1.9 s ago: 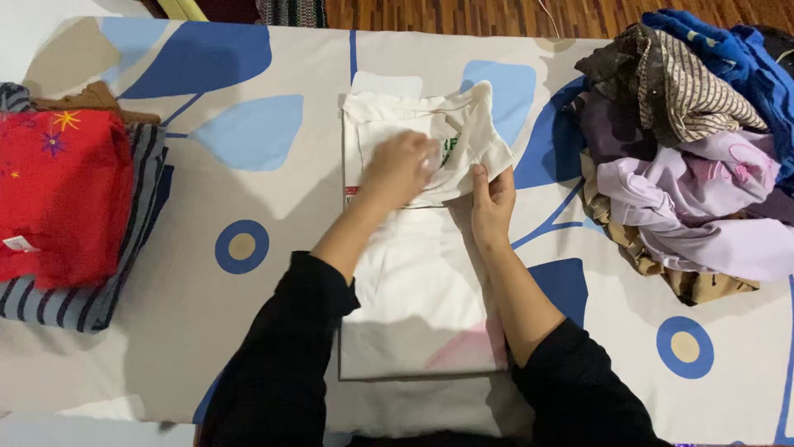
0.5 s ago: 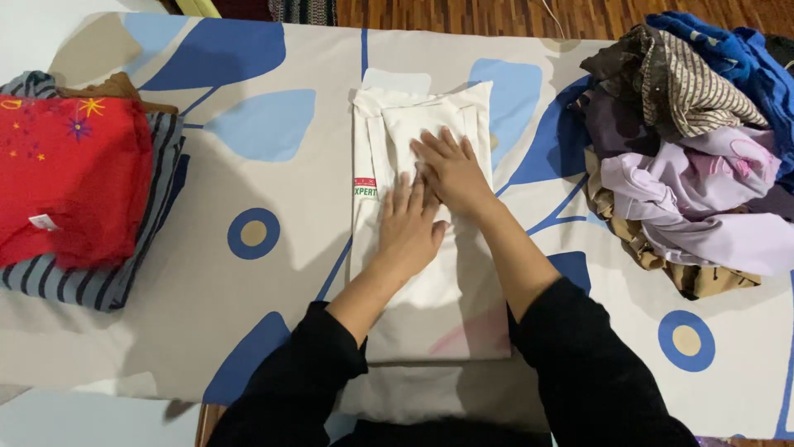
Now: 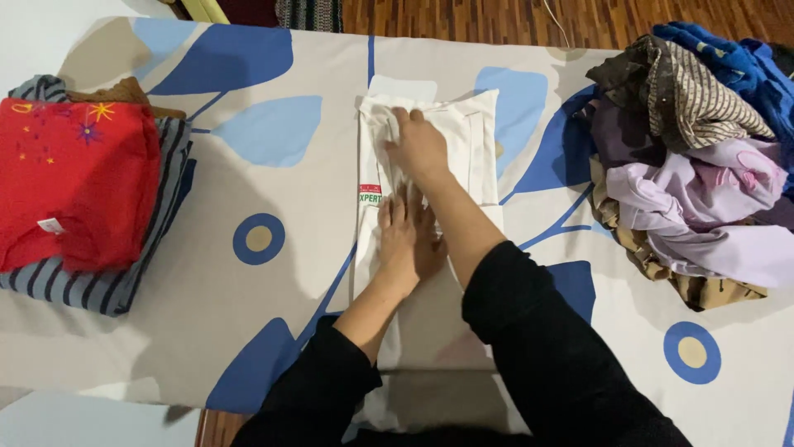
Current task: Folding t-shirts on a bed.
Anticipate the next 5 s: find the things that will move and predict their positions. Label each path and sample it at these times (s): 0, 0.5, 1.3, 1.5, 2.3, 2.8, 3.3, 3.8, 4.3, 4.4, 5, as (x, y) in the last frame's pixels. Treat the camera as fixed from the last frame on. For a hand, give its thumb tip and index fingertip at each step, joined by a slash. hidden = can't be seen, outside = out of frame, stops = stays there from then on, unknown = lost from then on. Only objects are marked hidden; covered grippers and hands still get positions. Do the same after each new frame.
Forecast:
left hand: (445, 238)/(430, 192) (451, 235)/(424, 189) (434, 228)/(430, 177) (443, 241)/(438, 196) (413, 228)/(398, 184) (373, 210)/(369, 206) (367, 205)/(365, 203) (437, 245)/(434, 198) (410, 221)/(393, 184) (403, 214)/(387, 178) (441, 249)/(429, 195)
right hand: (386, 145)/(395, 112) (421, 145)/(428, 120) (442, 214)/(445, 184) (441, 215)/(445, 182) (438, 224)/(446, 188) (477, 207)/(482, 185) (489, 206)/(492, 197) (433, 237)/(441, 196) (448, 223)/(462, 182) (452, 218)/(469, 178) (433, 235)/(439, 193)

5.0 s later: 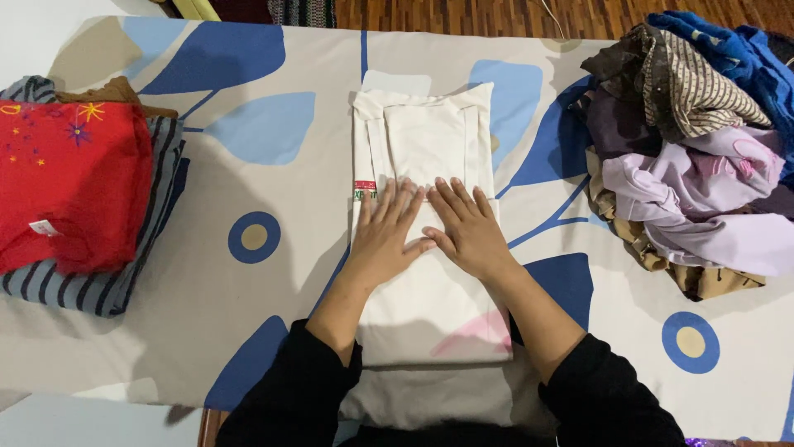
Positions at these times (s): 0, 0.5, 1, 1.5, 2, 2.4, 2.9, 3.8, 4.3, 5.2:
left hand: (435, 245)/(422, 191) (408, 222)/(409, 188) (379, 200)/(401, 182) (356, 197)/(394, 179) (367, 194)/(401, 180) (409, 221)/(412, 189) (480, 332)/(498, 276) (492, 389)/(519, 340) (422, 234)/(409, 191) (421, 237)/(402, 188)
right hand: (427, 231)/(432, 189) (429, 237)/(429, 192) (411, 415)/(370, 388) (367, 316)/(354, 268) (401, 376)/(364, 347) (424, 247)/(408, 218) (469, 212)/(425, 213) (470, 224)/(425, 210) (429, 233)/(426, 194) (434, 226)/(435, 188)

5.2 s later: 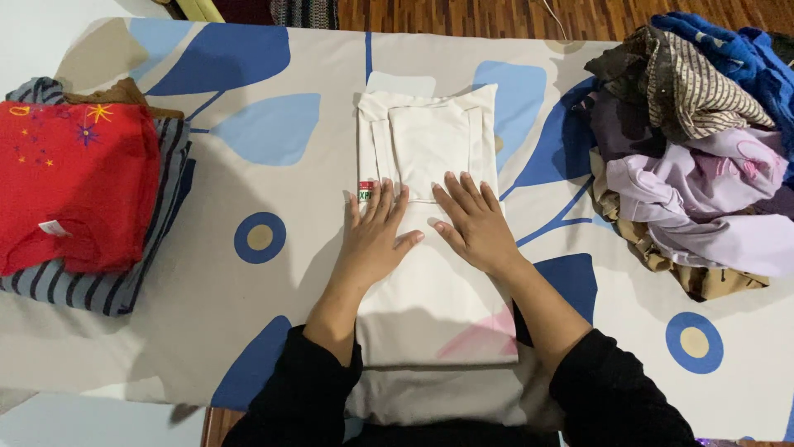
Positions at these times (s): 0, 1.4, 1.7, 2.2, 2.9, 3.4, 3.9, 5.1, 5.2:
left hand: (422, 235)/(403, 186) (369, 211)/(362, 198) (366, 200)/(363, 194) (365, 202)/(359, 194) (428, 240)/(428, 196) (405, 221)/(415, 189) (405, 221)/(413, 193) (406, 214)/(387, 163) (432, 237)/(420, 184)
right hand: (435, 225)/(436, 186) (488, 204)/(493, 191) (489, 204)/(488, 196) (492, 197)/(504, 183) (434, 242)/(439, 196) (413, 279)/(411, 220) (389, 404)/(357, 335) (424, 252)/(422, 207) (427, 251)/(424, 207)

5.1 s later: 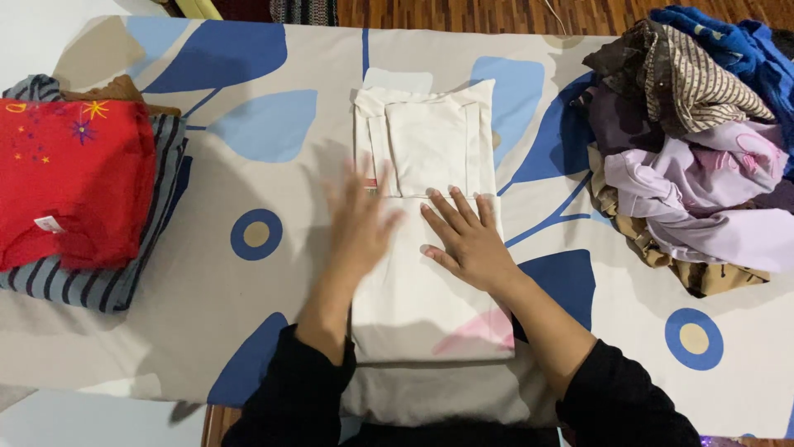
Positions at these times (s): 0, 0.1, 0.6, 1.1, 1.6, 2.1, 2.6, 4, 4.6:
left hand: (406, 213)/(388, 162) (433, 236)/(421, 182) (410, 227)/(388, 179) (422, 223)/(409, 173) (429, 239)/(417, 187) (428, 238)/(416, 187) (387, 208)/(399, 180) (398, 214)/(400, 185) (402, 216)/(401, 185)
right hand: (425, 251)/(423, 206) (427, 250)/(425, 206) (434, 245)/(435, 198) (456, 214)/(471, 173) (447, 228)/(459, 178) (436, 237)/(439, 193) (401, 297)/(389, 243) (393, 301)/(386, 245) (413, 271)/(408, 221)

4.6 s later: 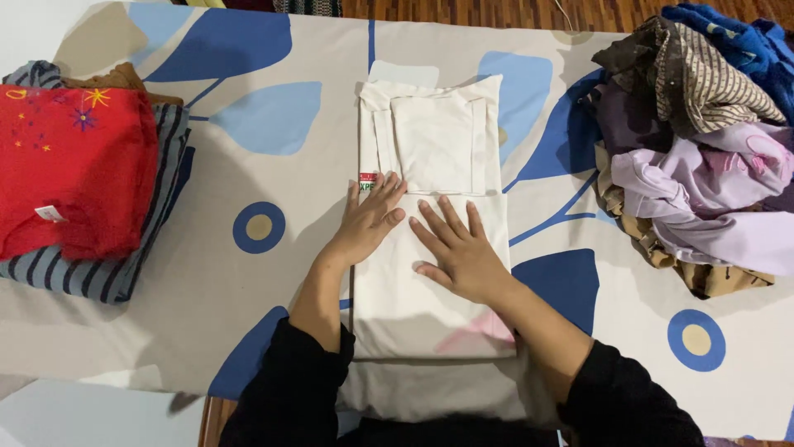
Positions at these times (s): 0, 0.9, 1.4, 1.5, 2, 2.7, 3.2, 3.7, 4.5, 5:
white t-shirt with pink and purple marks: (433, 220) (430, 222) (430, 223) (430, 221) (431, 221) (432, 220) (432, 219) (437, 250) (440, 172) (437, 177)
left hand: (405, 214)/(404, 183) (488, 336)/(500, 274) (451, 288)/(447, 227) (447, 274)/(435, 210) (385, 219)/(356, 169) (369, 216)/(357, 167) (356, 295)/(382, 275) (357, 291)/(378, 287) (371, 183)/(366, 158) (366, 191)/(377, 160)
right hand: (416, 269)/(411, 220) (490, 204)/(455, 189) (473, 212)/(447, 199) (462, 218)/(446, 197) (448, 229)/(443, 194) (502, 206)/(510, 165) (517, 299)/(486, 288) (533, 297)/(507, 289) (497, 189)/(496, 173) (493, 184)/(495, 165)

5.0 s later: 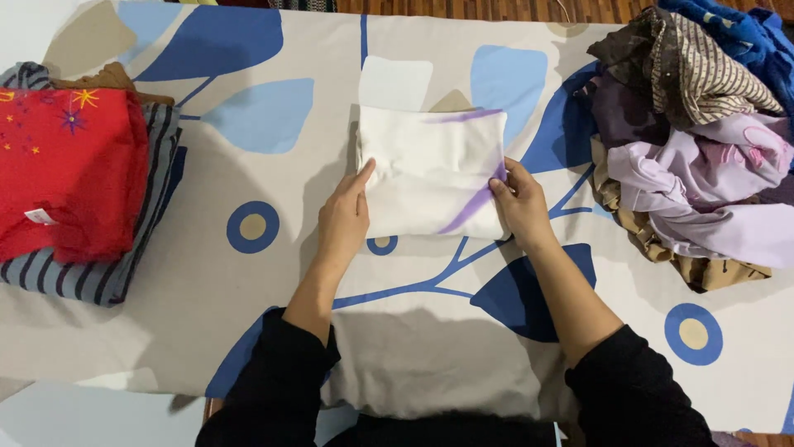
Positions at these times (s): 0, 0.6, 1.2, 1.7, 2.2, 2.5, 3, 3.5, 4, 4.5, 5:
white t-shirt with pink and purple marks: (434, 174) (442, 218) (440, 245) (437, 239) (438, 236) stops
left hand: (363, 189)/(373, 157) (378, 234)/(377, 197) (377, 260)/(371, 218) (437, 233)/(432, 197) (431, 222)/(420, 184) (433, 223)/(425, 188) (432, 224)/(426, 188) (427, 219)/(397, 177) (435, 230)/(431, 195) (390, 204)/(367, 172) (380, 196)/(366, 188)
right hand: (491, 181)/(493, 160) (503, 248)/(527, 199) (512, 263)/(546, 202) (441, 224)/(450, 189) (440, 224)/(450, 188) (440, 224)/(450, 187) (440, 224)/(451, 186) (448, 214)/(485, 178) (439, 227)/(450, 193) (485, 200)/(521, 167) (495, 203)/(511, 184)

